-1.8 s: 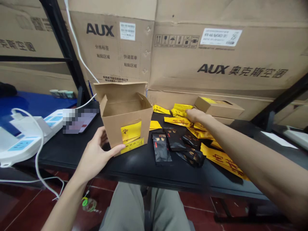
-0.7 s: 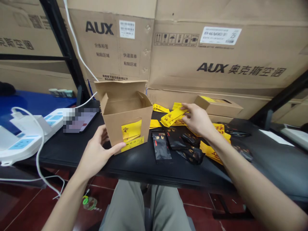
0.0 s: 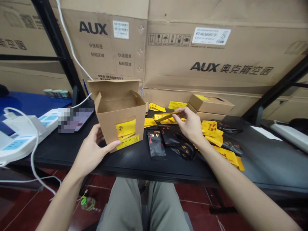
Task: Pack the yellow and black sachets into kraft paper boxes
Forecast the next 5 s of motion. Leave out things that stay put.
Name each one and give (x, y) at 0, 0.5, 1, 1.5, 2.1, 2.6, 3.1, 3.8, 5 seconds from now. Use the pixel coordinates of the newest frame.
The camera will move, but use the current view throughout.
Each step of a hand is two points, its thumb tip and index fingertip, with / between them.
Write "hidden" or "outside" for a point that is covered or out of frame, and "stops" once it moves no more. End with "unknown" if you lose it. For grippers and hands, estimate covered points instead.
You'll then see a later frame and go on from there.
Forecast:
yellow sachet: (166, 117) (165, 117) (165, 118) (167, 99) (124, 96) (126, 127) (124, 128) hidden (128, 123)
right hand: (173, 115)/(174, 113) (169, 116)/(174, 116) (170, 116)/(173, 116) (179, 99)/(186, 98) (109, 78)/(133, 88) (118, 109)/(116, 110) (115, 119)/(110, 115) unknown

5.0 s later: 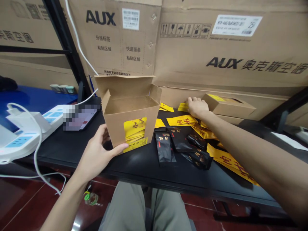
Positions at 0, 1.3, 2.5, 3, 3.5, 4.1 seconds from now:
yellow sachet: (185, 107) (174, 114) (172, 124) (172, 124) (172, 124) (189, 114)
right hand: (189, 107)/(189, 102) (178, 119)/(179, 110) (184, 119)/(180, 115) (184, 120)/(179, 117) (184, 121)/(179, 117) (200, 109)/(196, 108)

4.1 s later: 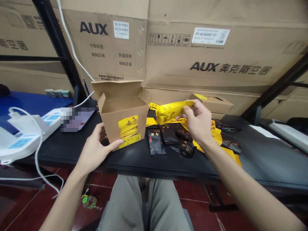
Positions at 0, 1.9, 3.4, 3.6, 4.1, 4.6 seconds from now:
yellow sachet: (173, 111) hidden (132, 120) stops
yellow sachet: (154, 107) (154, 107) (158, 107) (157, 103) (165, 107) (161, 112)

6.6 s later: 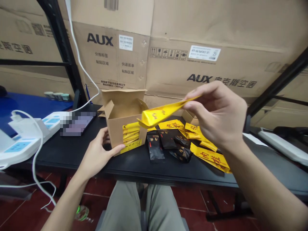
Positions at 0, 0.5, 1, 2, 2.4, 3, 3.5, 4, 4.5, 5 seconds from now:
kraft window box with yellow sachets: (127, 124) (128, 125) (129, 125) (130, 123) (125, 123) (122, 122) (126, 122) (122, 125) (127, 129) (128, 130)
yellow sachet: (165, 112) (131, 105) (130, 128) (134, 125) (130, 125) (128, 125) (131, 125) (125, 125) (132, 130) (132, 131)
yellow sachet with red characters: (171, 124) (171, 124) (171, 124) (171, 124) (171, 124) (163, 119) (170, 119) stops
left hand: (125, 143)/(115, 129) (126, 143)/(116, 130) (126, 143)/(116, 131) (125, 143)/(116, 129) (123, 143)/(113, 129) (123, 144)/(114, 130) (119, 132)/(99, 107) (116, 119)/(100, 108) unknown
right hand: (179, 100)/(185, 100) (122, 100)/(127, 99) (115, 111)/(119, 113) (151, 102)/(148, 107) (150, 133)/(152, 129) (167, 119)/(166, 119) (148, 117)/(142, 108) (139, 98)/(133, 97) (142, 113)/(137, 110) (146, 112)/(137, 113)

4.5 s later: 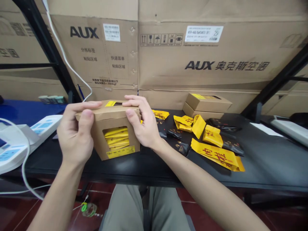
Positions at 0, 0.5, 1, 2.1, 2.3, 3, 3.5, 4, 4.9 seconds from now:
kraft window box with yellow sachets: (114, 130) (115, 131) (115, 131) (130, 116) (166, 85) (175, 101) (171, 108) (175, 109) (175, 109)
right hand: (125, 111)/(122, 107) (129, 109)/(122, 111) (130, 110)/(122, 112) (142, 105)/(150, 94) (175, 81)/(185, 75) (183, 93)/(189, 96) (177, 110)/(179, 108) (171, 119)/(177, 120) (170, 118)/(180, 116)

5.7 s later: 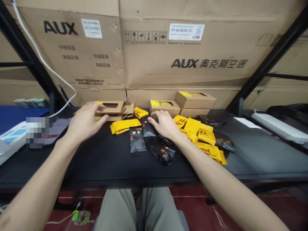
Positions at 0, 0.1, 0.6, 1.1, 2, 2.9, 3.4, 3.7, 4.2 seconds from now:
flat kraft window box with yellow label: (106, 107) (107, 106) (116, 101) (140, 102) (142, 101) (143, 108) (143, 109) (143, 108) (143, 106)
left hand: (107, 117)/(105, 111) (108, 116)/(107, 105) (117, 108)/(122, 100) (135, 114)/(133, 100) (128, 108)/(120, 100) (124, 102)/(124, 107) (130, 109)/(132, 116) (131, 113)/(134, 117) (127, 103)/(133, 107)
right hand: (149, 118)/(151, 117) (148, 117)/(150, 116) (144, 115)/(145, 115) (154, 109)/(154, 107) (155, 107)/(156, 107) (158, 104)/(153, 107) (158, 101)/(160, 110) (158, 101)/(160, 103) (154, 106)/(153, 103)

